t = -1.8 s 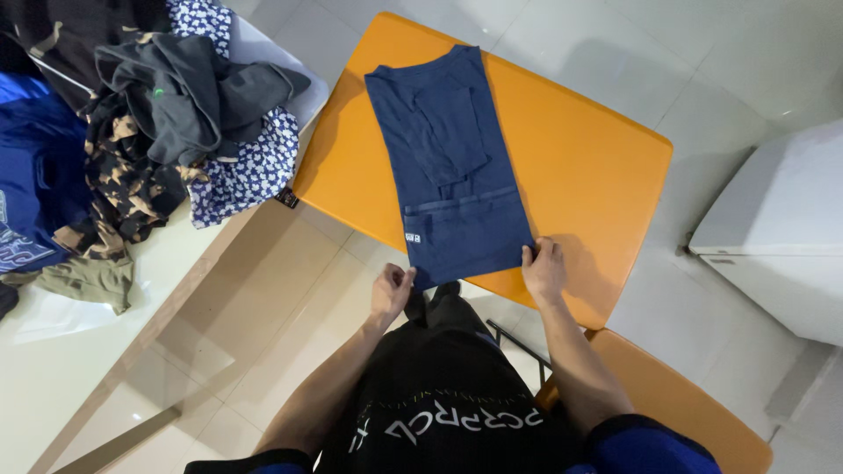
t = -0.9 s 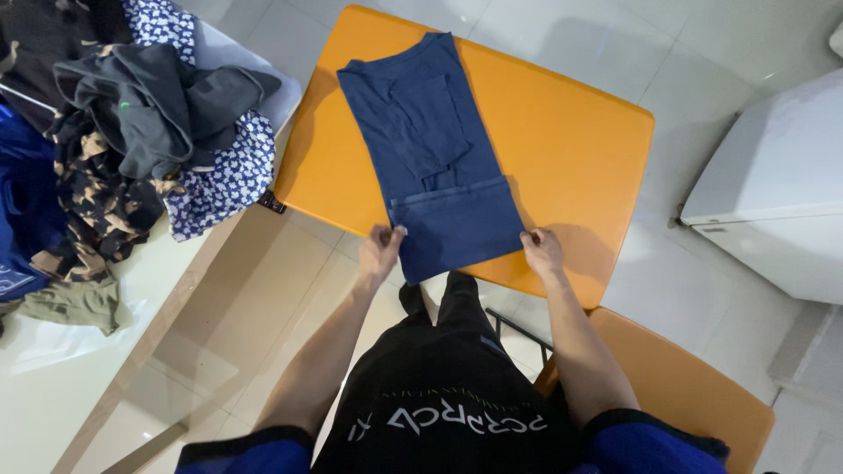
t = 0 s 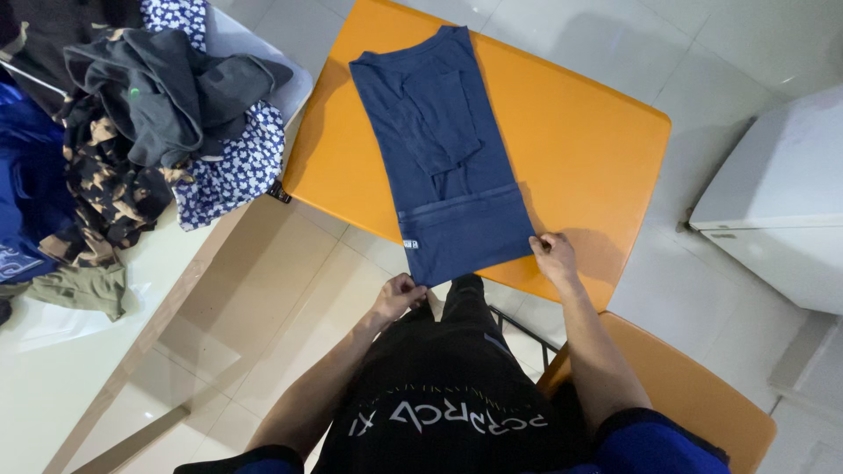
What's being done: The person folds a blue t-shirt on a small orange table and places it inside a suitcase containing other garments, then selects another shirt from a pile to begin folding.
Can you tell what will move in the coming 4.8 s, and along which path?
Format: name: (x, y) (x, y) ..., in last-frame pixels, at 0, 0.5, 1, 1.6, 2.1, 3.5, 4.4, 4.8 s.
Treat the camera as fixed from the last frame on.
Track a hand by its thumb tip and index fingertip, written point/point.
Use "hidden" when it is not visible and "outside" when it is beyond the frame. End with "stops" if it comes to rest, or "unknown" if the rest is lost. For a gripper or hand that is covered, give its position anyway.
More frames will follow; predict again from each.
navy blue t-shirt: (443, 153) (437, 157) (440, 153) (440, 131) (437, 133) (437, 124) stops
left hand: (425, 288)/(417, 291) (419, 289)/(421, 267) (415, 260)/(414, 246) (391, 165)/(386, 167) (399, 179)/(390, 185) (389, 168)/(390, 174) (393, 172)/(384, 175) (389, 178)/(387, 183)
right hand: (531, 238)/(538, 243) (522, 268)/(519, 245) (536, 233)/(540, 228) (510, 135)/(517, 136) (497, 146)/(504, 146) (509, 134)/(511, 138) (403, 140)/(384, 140) (385, 147)/(384, 149)

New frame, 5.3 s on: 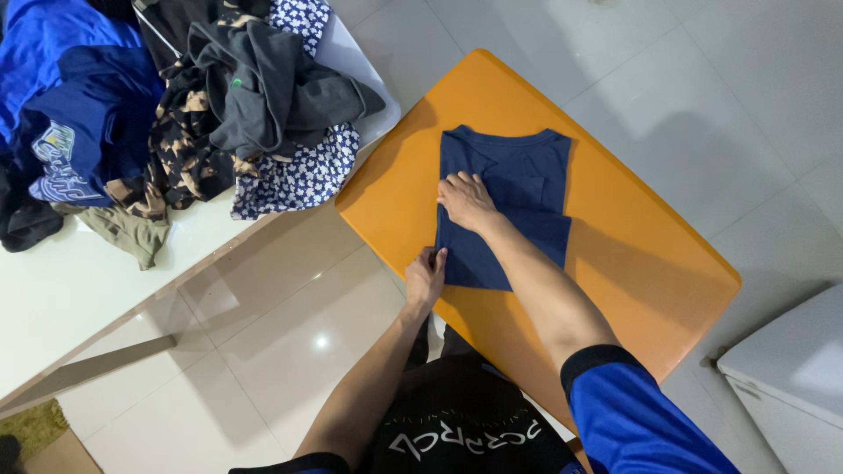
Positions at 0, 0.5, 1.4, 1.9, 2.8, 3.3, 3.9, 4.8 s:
left hand: (443, 250)/(436, 256) (428, 247)/(419, 237) (438, 204)/(428, 198) (440, 228)/(424, 216) (449, 235)/(448, 217) (493, 248)/(497, 222) stops
right hand: (440, 201)/(445, 196) (465, 210)/(469, 199) (550, 236)/(559, 237) (550, 237)/(556, 238) (555, 242)/(570, 235) (499, 245)/(515, 222) (536, 247)/(560, 228) (513, 229)/(533, 206)

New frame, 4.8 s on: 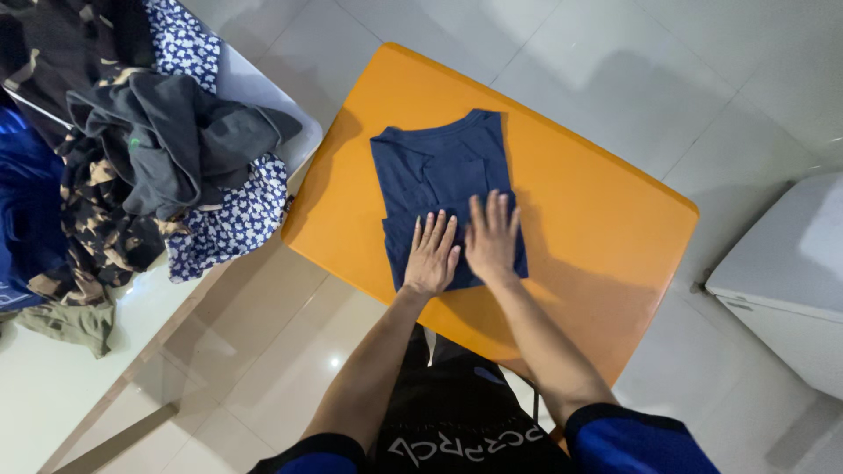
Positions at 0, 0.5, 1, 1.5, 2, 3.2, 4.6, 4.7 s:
navy blue t-shirt: (448, 203) (443, 209) (446, 210) (447, 210) (447, 209) (445, 205) (441, 234) (440, 234)
left hand: (456, 248)/(451, 218) (428, 249)/(409, 218) (420, 256)/(399, 227) (421, 294)/(404, 264) (394, 228)/(381, 212) (395, 259)/(388, 255) (378, 276)/(368, 265) (376, 275)/(368, 265)
right hand: (469, 225)/(482, 197) (446, 243)/(452, 212) (449, 239)/(455, 209) (484, 246)/(496, 223) (517, 219)/(525, 195) (511, 251)/(515, 241) (507, 245)/(512, 243) (508, 243)/(515, 239)

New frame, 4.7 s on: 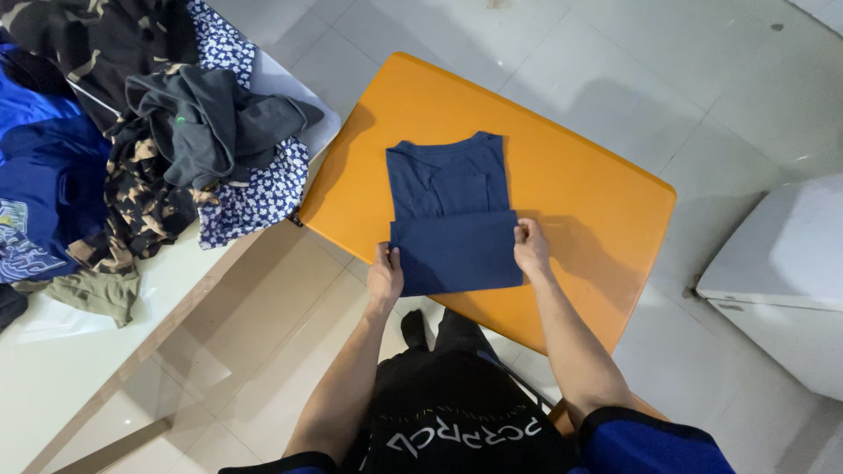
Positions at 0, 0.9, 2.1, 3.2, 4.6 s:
left hand: (395, 249)/(387, 242) (412, 293)/(417, 270) (404, 190)/(398, 204) (411, 219)/(400, 222) (463, 221)/(454, 194)
right hand: (515, 225)/(522, 222) (512, 290)/(511, 267) (519, 186)/(525, 192) (518, 206)/(533, 200) (470, 231)/(479, 202)

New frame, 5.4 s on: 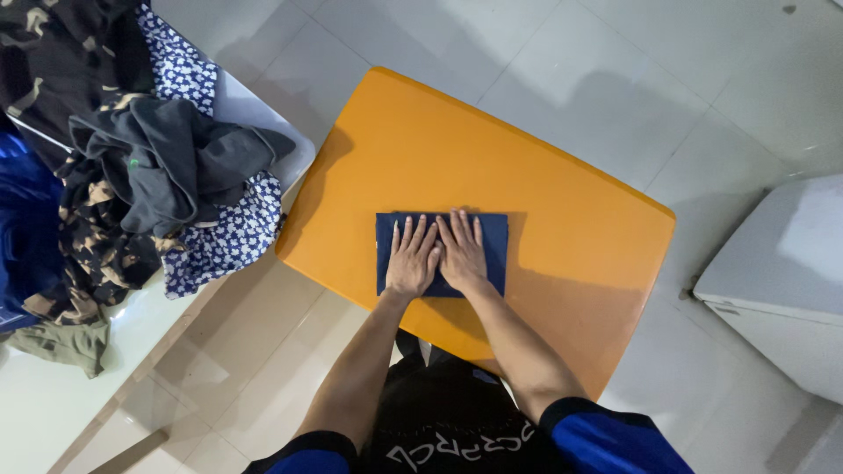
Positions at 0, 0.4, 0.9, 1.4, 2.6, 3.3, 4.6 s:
navy blue t-shirt: (441, 254) (443, 252) (445, 248) (444, 252) (426, 265) (430, 259) (452, 259)
left hand: (435, 245)/(430, 220) (396, 234)/(378, 212) (390, 223)/(378, 227) (386, 230)/(382, 227) (386, 283)/(389, 276) (441, 306)/(437, 286) (476, 285)/(481, 255)
right hand: (438, 242)/(441, 214) (499, 238)/(520, 222) (504, 222)/(509, 229) (504, 227)/(515, 218) (479, 304)/(476, 290) (460, 256)/(436, 236) (510, 261)/(519, 270)

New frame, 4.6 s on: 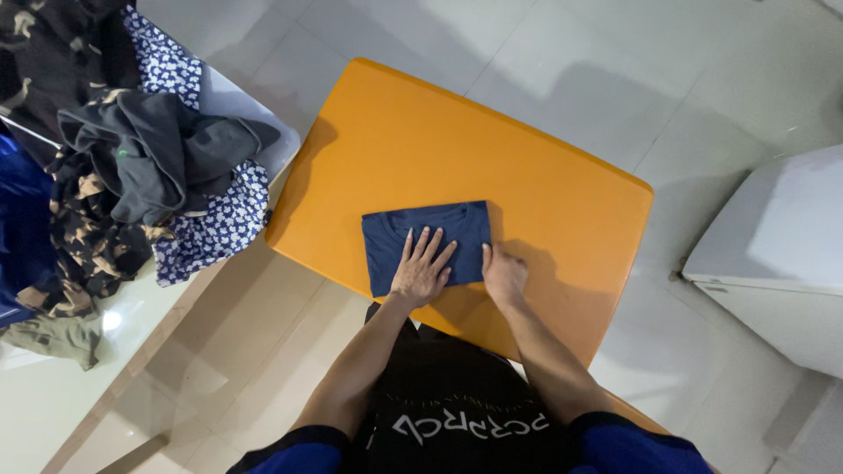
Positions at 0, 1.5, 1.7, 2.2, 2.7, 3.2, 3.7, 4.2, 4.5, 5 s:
left hand: (449, 270)/(454, 241) (420, 277)/(423, 257) (366, 270)/(354, 258) (367, 275)/(362, 276) (366, 272)/(359, 270) (364, 274)/(356, 275) (396, 262)/(394, 250) (458, 300)/(468, 272) (421, 271)/(423, 260) (378, 244)/(365, 240)
right hand: (484, 248)/(494, 257) (420, 213)/(421, 199) (378, 224)/(374, 214) (360, 226)/(368, 222) (373, 285)/(366, 258) (480, 264)/(496, 237) (480, 218)/(478, 206) (465, 212)/(476, 211) (473, 217)/(490, 205) (475, 249)/(490, 243)

